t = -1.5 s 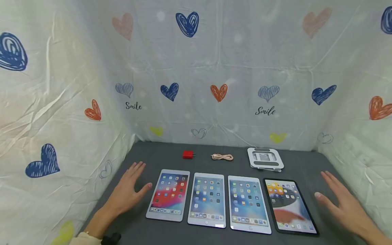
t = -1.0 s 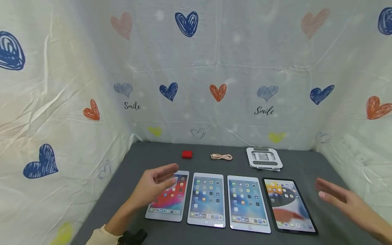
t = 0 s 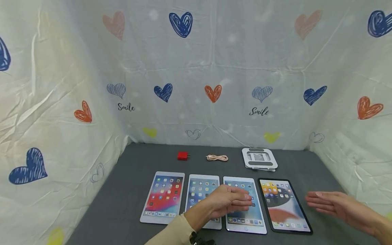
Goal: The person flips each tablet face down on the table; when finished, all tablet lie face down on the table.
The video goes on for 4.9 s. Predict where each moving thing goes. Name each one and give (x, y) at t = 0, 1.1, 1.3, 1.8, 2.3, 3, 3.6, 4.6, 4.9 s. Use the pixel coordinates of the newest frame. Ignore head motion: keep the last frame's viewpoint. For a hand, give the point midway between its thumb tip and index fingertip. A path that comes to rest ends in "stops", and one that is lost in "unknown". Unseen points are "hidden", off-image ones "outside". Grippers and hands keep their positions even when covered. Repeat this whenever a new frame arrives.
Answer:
gray tablet with black bezel: (284, 205) (284, 205) (284, 205) (292, 206) (302, 202) (292, 199) (280, 199) (278, 204) (282, 205)
left hand: (247, 196) (268, 205) (268, 205) (275, 206) (279, 204) (283, 185) (270, 179) (257, 185) (262, 188)
right hand: (310, 197) (307, 203) (307, 203) (314, 199) (320, 188) (299, 185) (284, 186) (294, 197) (300, 198)

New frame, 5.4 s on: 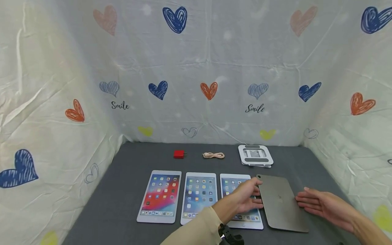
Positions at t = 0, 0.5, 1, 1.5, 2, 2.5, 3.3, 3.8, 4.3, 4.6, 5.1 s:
white and gold tablet with blue wallpaper: (241, 201) (241, 201) (241, 201) (241, 201) (241, 201) (241, 201) (262, 199) (258, 198) (250, 196) (245, 195) (238, 196)
left hand: (262, 188) (259, 184) (242, 185) (220, 190) (219, 194) (219, 193) (238, 197) (244, 177) (245, 173) (237, 172) (224, 173)
right hand: (301, 195) (299, 193) (286, 191) (269, 192) (262, 196) (261, 193) (278, 186) (271, 179) (257, 178) (249, 177) (248, 183)

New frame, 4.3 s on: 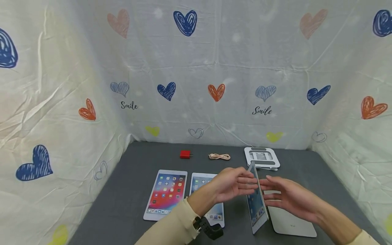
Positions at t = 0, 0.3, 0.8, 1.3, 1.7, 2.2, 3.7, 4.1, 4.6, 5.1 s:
white and gold tablet with blue wallpaper: (257, 197) (251, 196) (244, 197) (239, 200) (244, 201) (247, 204) stops
left hand: (251, 175) (244, 173) (230, 174) (219, 183) (222, 185) (227, 188) (181, 192) (184, 195) (186, 195) (193, 196)
right hand: (263, 180) (255, 179) (254, 185) (259, 190) (263, 192) (268, 192) (240, 184) (230, 190) (228, 192) (230, 188)

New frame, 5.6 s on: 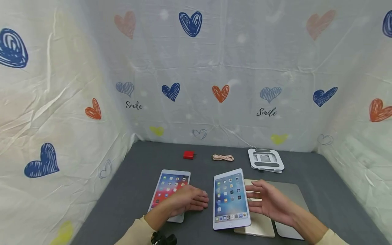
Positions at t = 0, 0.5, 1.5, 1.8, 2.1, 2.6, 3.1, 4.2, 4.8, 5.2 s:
white and gold tablet with blue wallpaper: (231, 199) (228, 196) (209, 194) (205, 194) (201, 195) (206, 199) (210, 199) stops
left hand: (206, 195) (219, 176) (198, 172) (189, 172) (184, 177) (188, 184) (191, 186) (152, 181) (148, 185) (151, 185)
right hand: (246, 186) (239, 180) (216, 180) (218, 184) (219, 192) (226, 193) (229, 192) (197, 183) (191, 185) (191, 185)

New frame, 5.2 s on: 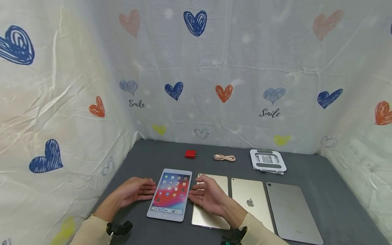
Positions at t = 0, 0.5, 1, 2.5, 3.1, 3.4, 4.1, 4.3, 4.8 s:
white and gold tablet with red wallpaper: (171, 195) (181, 194) (197, 195) (175, 190) (169, 193) (170, 194) (173, 195) stops
left hand: (153, 183) (166, 188) (184, 184) (170, 167) (158, 173) (157, 176) (160, 182) (161, 182) (152, 176)
right hand: (193, 185) (196, 182) (212, 180) (181, 179) (189, 190) (190, 192) (192, 189) (192, 189) (221, 183)

